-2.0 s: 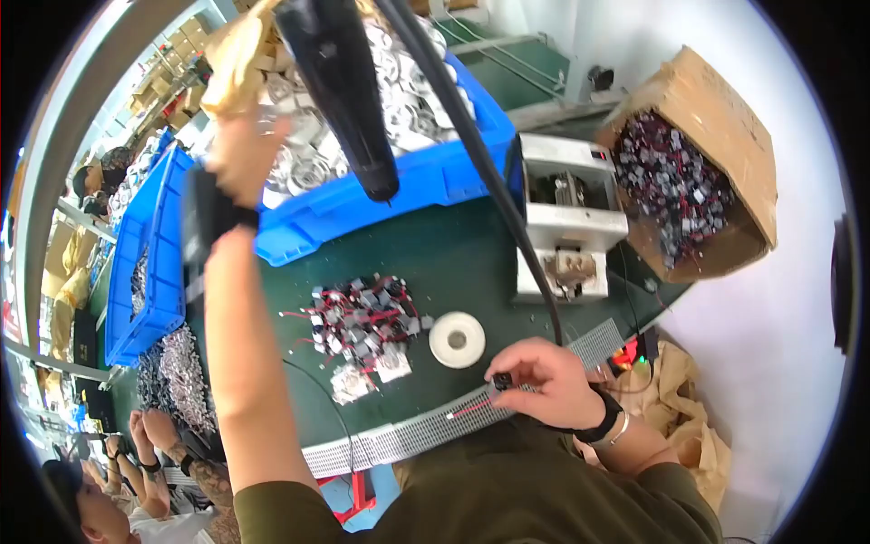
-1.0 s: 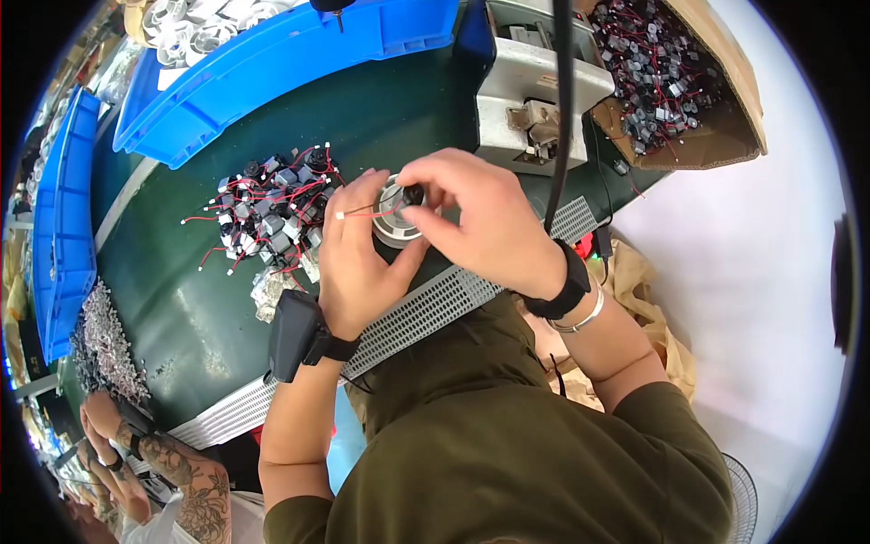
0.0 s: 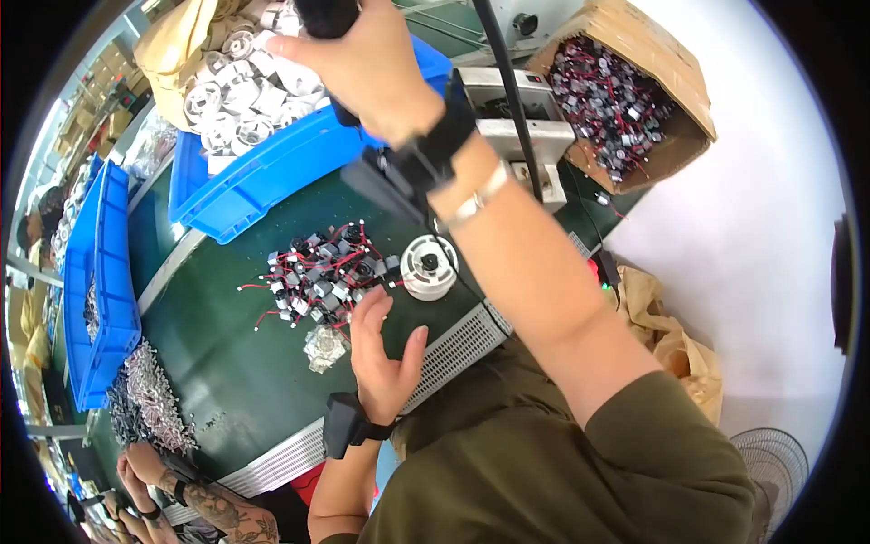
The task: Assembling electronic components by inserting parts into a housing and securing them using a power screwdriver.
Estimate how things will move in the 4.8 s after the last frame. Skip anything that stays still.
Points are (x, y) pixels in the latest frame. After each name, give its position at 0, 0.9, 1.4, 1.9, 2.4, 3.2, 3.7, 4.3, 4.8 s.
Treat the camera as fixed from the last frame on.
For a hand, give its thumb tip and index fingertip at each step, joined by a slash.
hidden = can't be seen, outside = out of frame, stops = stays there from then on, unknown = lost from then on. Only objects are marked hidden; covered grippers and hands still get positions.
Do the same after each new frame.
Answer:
black power screwdriver: (330, 27) (593, 131) (596, 133) (607, 152) (513, 141) (507, 140) (508, 138) (503, 138) (491, 114)
left hand: (418, 328)/(388, 299) (410, 297)/(413, 263) (411, 300)/(411, 264) (422, 294)/(419, 265) (434, 288)/(426, 263) stops
right hand: (268, 35)/outside (556, 102)/(568, 75) (566, 126)/(584, 74) (561, 140)/(547, 98) (482, 135)/(428, 65) (525, 129)/(436, 65) (507, 127)/(434, 74) (421, 149)/(429, 99) (418, 171)/(394, 118)

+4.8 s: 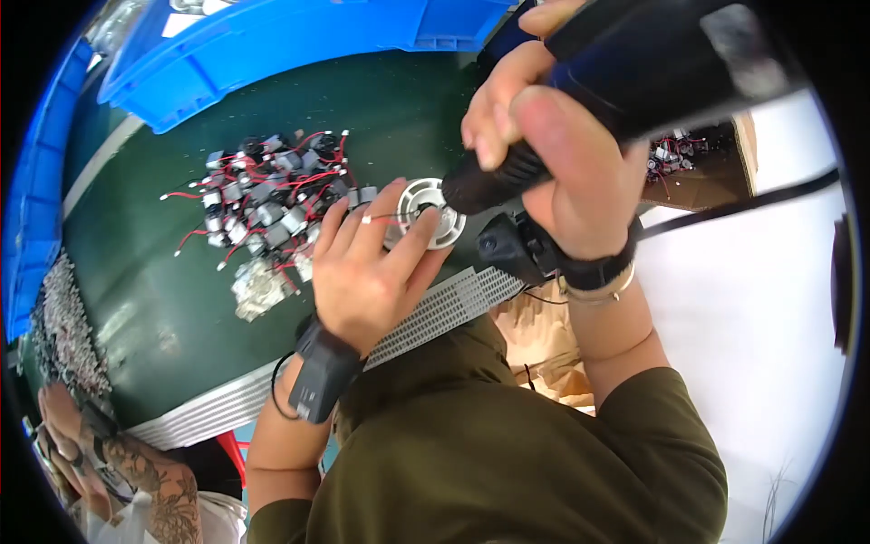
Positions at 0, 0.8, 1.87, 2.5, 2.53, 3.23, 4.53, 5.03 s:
black power screwdriver: (625, 82) (558, 7) outside stops
round white plastic housing: (430, 214) (87, 293) (87, 293) hidden hidden hidden hidden hidden
small motor with red and black wires: (427, 211) hidden (86, 312) hidden hidden hidden hidden hidden
small motor with red and black wires: hidden hidden (366, 312) (312, 308) (311, 306) (457, 369) (507, 246) (428, 215)
left hand: (431, 246)/(430, 216) (169, 238)/(137, 212) (254, 180)/(242, 151) (318, 307)/(317, 286) (316, 307)/(315, 286) (442, 360)/(435, 332) (420, 216)/(430, 156) (423, 247)/(420, 174)
right hand: (545, 104)/(518, 8) outside (359, 152)/(354, 129) (567, 306)/(566, 300) (574, 295)/(573, 289) (444, 381)/(440, 349) (490, 262)/(502, 226) (433, 228)/(425, 202)

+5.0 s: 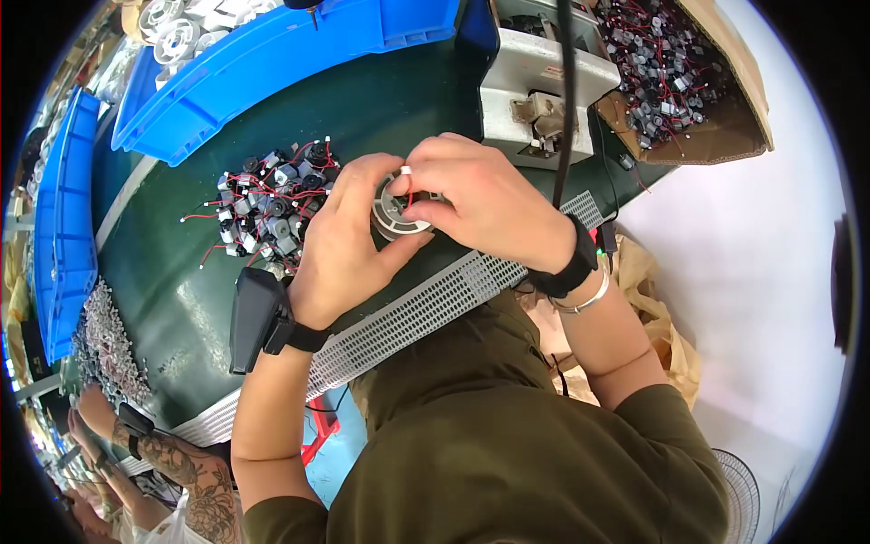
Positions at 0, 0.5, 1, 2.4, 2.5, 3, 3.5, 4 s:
black power screwdriver: (303, 4) (303, 4) (633, 47) (701, 95) (695, 81) (697, 88) (701, 111) (706, 112)
left hand: (416, 232)/(396, 162) (415, 234)/(401, 207) (397, 225)/(393, 194) (404, 233)/(400, 202) (404, 233)/(398, 203) (399, 236)/(396, 205) stops
right hand: (418, 212)/(405, 188) outside unknown

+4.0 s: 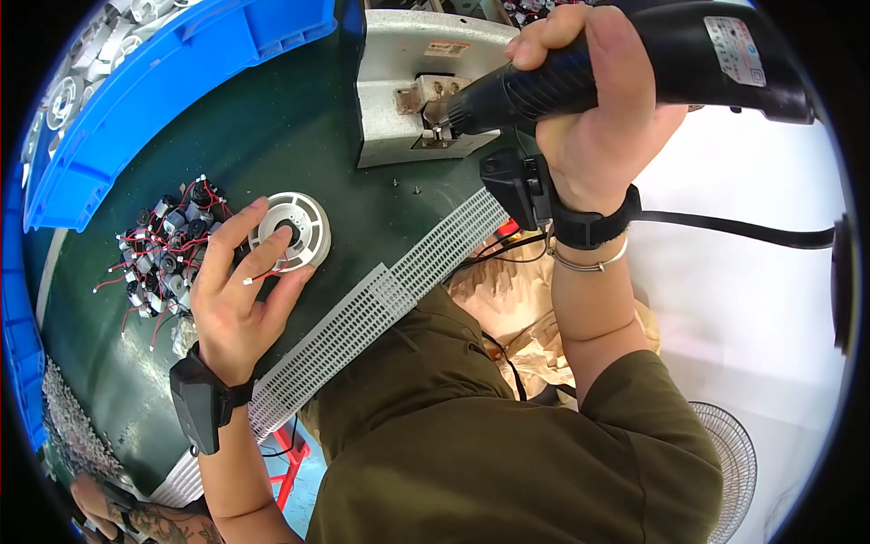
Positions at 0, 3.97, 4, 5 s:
black power screwdriver: (639, 68) (280, 59) (278, 55) outside
round white plastic housing: (287, 231) (287, 232) (288, 229) (65, 401)
left hand: (297, 267)/(282, 233) (318, 260)/(292, 232) (320, 259)/(293, 231) (66, 368)/(47, 382)
right hand: outside (150, 8)/outside (152, 16)/outside outside

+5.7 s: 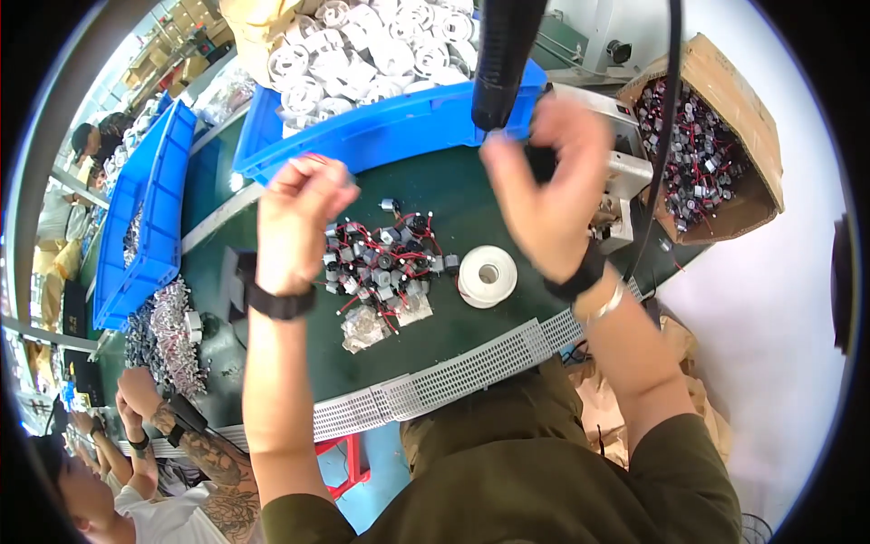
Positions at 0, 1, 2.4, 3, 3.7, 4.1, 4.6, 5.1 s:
black power screwdriver: (506, 54) (506, 54) (425, 14) (675, 183) (683, 185) (615, 181) (577, 177) (592, 175)
round white plastic housing: hidden (428, 242) (494, 276) (476, 272) (476, 272) (486, 270) stops
small motor with red and black wires: (340, 177) (524, 214) (492, 275) (473, 273) (474, 272) (485, 271) stops
left hand: (334, 169)/(325, 170) (433, 271)/(401, 204) (496, 302)/(494, 273) (475, 296)/(470, 268) (477, 299)/(468, 271) (492, 298)/(484, 273) stops
right hand: (493, 139)/(543, 90) (530, 230)/(523, 204) outside (668, 156)/(679, 121) (642, 164)/(659, 121) (594, 154)/(590, 93) (570, 154)/(530, 82) (560, 131)/(535, 92)

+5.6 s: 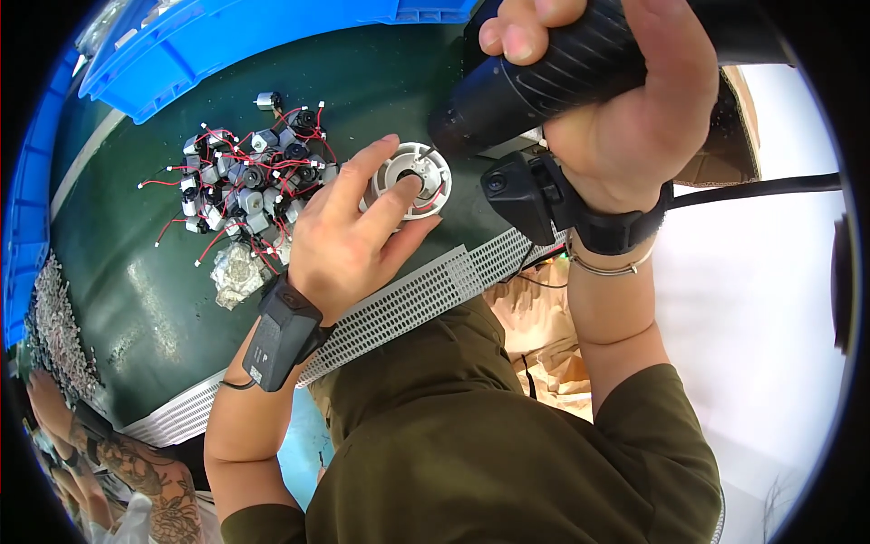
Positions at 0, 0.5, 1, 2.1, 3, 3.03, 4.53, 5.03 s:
black power screwdriver: (598, 54) (603, 65) (606, 68) (588, 48) outside outside outside outside
round white plastic housing: (412, 181) (414, 187) (414, 187) (415, 185) (79, 252) (79, 252) hidden hidden
small motor with red and black wires: (409, 181) (414, 184) (414, 184) (412, 188) (98, 244) (92, 247) hidden hidden
round white plastic housing: hidden hidden hidden hidden hidden hidden (329, 150) (403, 197)
small motor with red and black wires: hidden hidden hidden hidden hidden hidden (461, 124) (422, 176)
left hand: (418, 222)/(409, 187) (389, 183)/(385, 167) (378, 193)/(382, 160) (415, 228)/(409, 185) (211, 105)/(210, 68) (229, 104)/(233, 70) (266, 118)/(290, 108) (413, 224)/(392, 146)

